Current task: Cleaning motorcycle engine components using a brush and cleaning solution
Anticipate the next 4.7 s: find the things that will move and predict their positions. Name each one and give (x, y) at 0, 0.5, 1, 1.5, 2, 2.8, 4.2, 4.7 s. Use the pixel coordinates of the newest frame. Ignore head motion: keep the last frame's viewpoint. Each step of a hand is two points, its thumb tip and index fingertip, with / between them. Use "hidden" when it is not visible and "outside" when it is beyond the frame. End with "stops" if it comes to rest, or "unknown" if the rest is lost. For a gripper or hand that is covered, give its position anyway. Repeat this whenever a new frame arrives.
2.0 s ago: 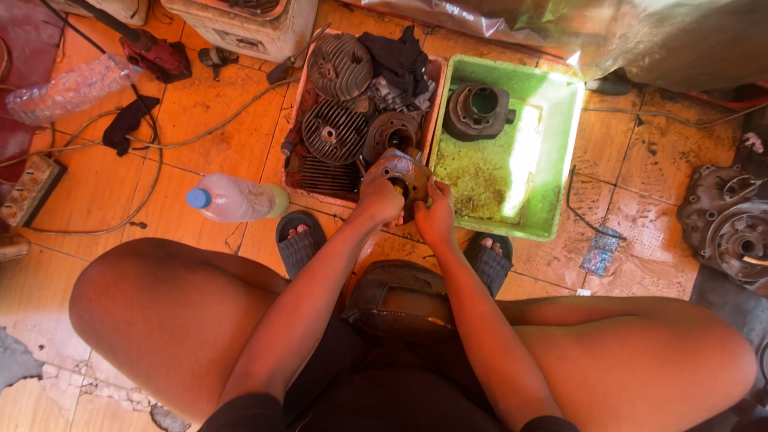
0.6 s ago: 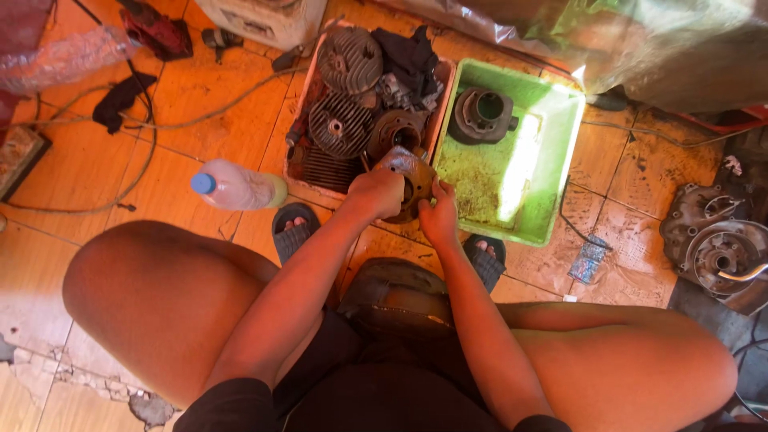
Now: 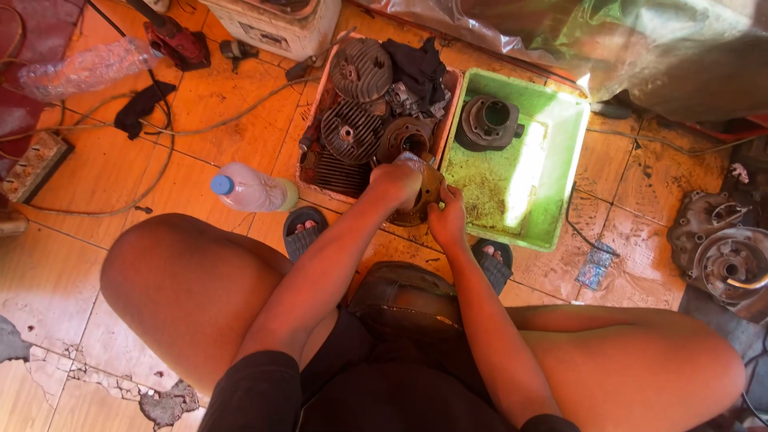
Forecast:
yellow wire brush: hidden hidden hidden (418, 204) (408, 208) (413, 207) (404, 195) hidden
left hand: (409, 205)/(401, 195) (409, 206)/(407, 192) (406, 204)/(407, 198) (425, 177)/(413, 195) (391, 168)/(392, 151) (396, 179)/(400, 162) (380, 171)/(384, 169) (381, 171)/(386, 172)
right hand: (434, 204)/(444, 181) (434, 205)/(444, 182) (436, 205)/(443, 182) (415, 186)/(409, 199) (410, 204)/(408, 205) (412, 203)/(411, 204) (401, 166)/(416, 190) (391, 169)/(407, 191)

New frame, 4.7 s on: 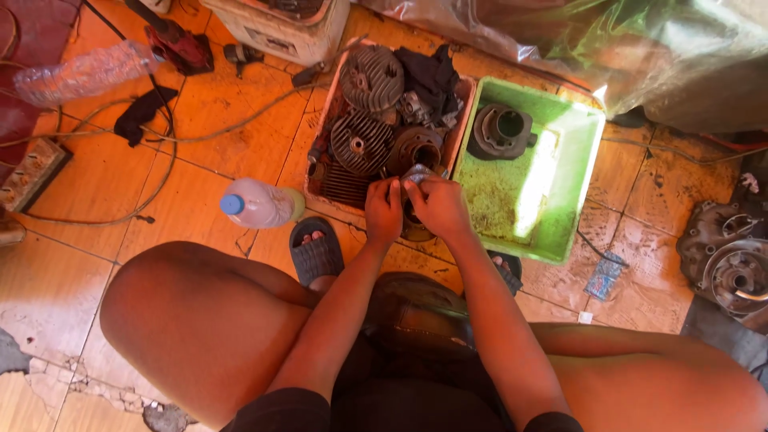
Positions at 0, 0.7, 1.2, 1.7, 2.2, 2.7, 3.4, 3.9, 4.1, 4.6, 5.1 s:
right hand: (406, 183)/(422, 205) (401, 204)/(426, 210) (410, 219)/(416, 214) (403, 210)/(411, 205) (433, 230)/(426, 235) (436, 214)/(442, 212) (420, 204)/(425, 224) (426, 220)/(416, 228) (428, 222)/(419, 229) (429, 210)/(419, 214) (429, 221)/(417, 222)

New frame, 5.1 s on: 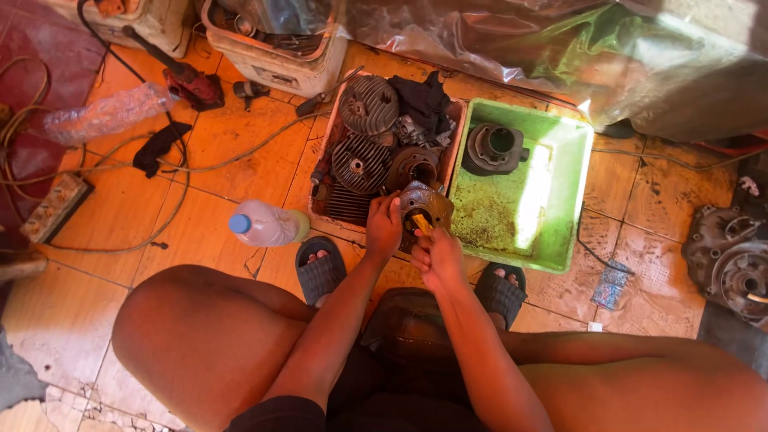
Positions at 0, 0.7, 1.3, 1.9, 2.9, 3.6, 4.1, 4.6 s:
yellow wire brush: (421, 223) (450, 241) (461, 242) (433, 203) (443, 237) (432, 243) (600, 179) (548, 188)
plastic bottle with blue cap: (268, 224) (268, 224) (268, 224) (268, 224) (268, 224) (268, 224) (260, 215) (280, 204)
left hand: (396, 201)/(398, 195) (395, 199)/(397, 193) (396, 199)/(398, 195) (396, 199)/(399, 194) (397, 197)/(400, 193) (330, 232)/(329, 234) (273, 210)/(260, 216) (307, 212)/(276, 209)
right hand: (427, 233)/(416, 234) (467, 310)/(468, 268) (464, 286)/(468, 262) (444, 248)/(442, 223) (463, 260)/(461, 250) (458, 261)/(450, 253) (602, 229)/(578, 225) (556, 231)/(545, 222)

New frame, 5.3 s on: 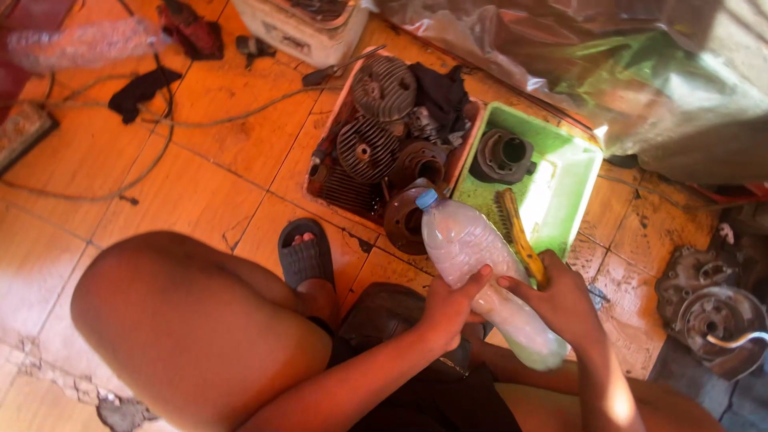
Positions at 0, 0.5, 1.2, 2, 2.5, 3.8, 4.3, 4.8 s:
yellow wire brush: (518, 234) (499, 240) (507, 262) (471, 228) (490, 246) (296, 158) (286, 157) (422, 178)
plastic bottle with blue cap: (486, 274) (499, 304) (511, 330) (475, 294) (465, 302) (268, 194) (262, 198) (258, 197)
left hand: (490, 264)/(480, 268) (479, 278)/(485, 284) (493, 301)/(497, 313) (458, 266)/(457, 276) (464, 289)/(460, 284) (271, 208)/(250, 188) (282, 211)/(240, 222) (397, 201)/(389, 186)
right hand: (501, 282)/(532, 275) (496, 290)/(517, 278) (505, 311)/(531, 312) (469, 277)/(494, 271) (480, 297)/(504, 294) (273, 197)/(282, 179) (293, 196)/(302, 194) (433, 215)/(434, 195)

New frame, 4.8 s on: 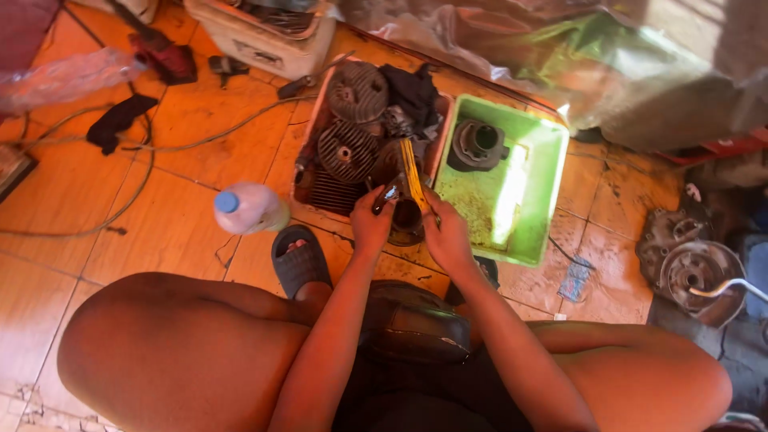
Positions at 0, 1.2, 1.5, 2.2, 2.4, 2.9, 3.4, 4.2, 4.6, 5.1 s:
yellow wire brush: (413, 174) (434, 191) (441, 202) (444, 223) (417, 213) (409, 214) (401, 208) (415, 254) (426, 252) (431, 247)
left hand: (391, 199)/(382, 186) (399, 202)/(389, 186) (398, 203)/(383, 186) (399, 202)/(384, 185) (375, 189)/(377, 184) (344, 192)/(363, 190) (335, 200)/(359, 195) (360, 187)/(370, 187) (394, 197)/(391, 188) (397, 201)/(398, 190)
right hand: (427, 208)/(426, 189) (443, 235)/(442, 197) (449, 247)/(446, 208) (456, 267)/(449, 225) (431, 256)/(422, 215) (424, 254)/(415, 217) (420, 256)/(419, 260) (440, 286)/(421, 260) (466, 280)/(436, 259) (476, 258)/(441, 253)

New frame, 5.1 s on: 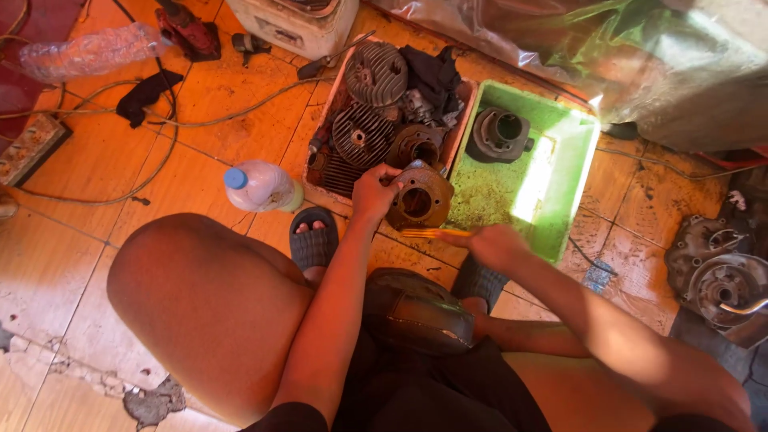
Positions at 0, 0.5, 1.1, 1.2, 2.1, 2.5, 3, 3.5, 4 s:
yellow wire brush: (434, 234) (427, 243) (449, 208) (450, 197) (441, 175) (446, 169) (445, 173) (449, 180) (451, 191)
left hand: (402, 186)/(402, 175) (400, 186)/(401, 177) (402, 184)/(402, 175) (401, 189)/(401, 180) (383, 185)/(382, 187) stops
right hand: (480, 247)/(444, 241) (464, 260)/(440, 256) (459, 246)/(454, 211) (453, 234)/(452, 201) (459, 197)/(448, 192) (472, 180)/(458, 177) (472, 189)/(454, 182) (455, 212)/(448, 190) (466, 224)/(454, 200)

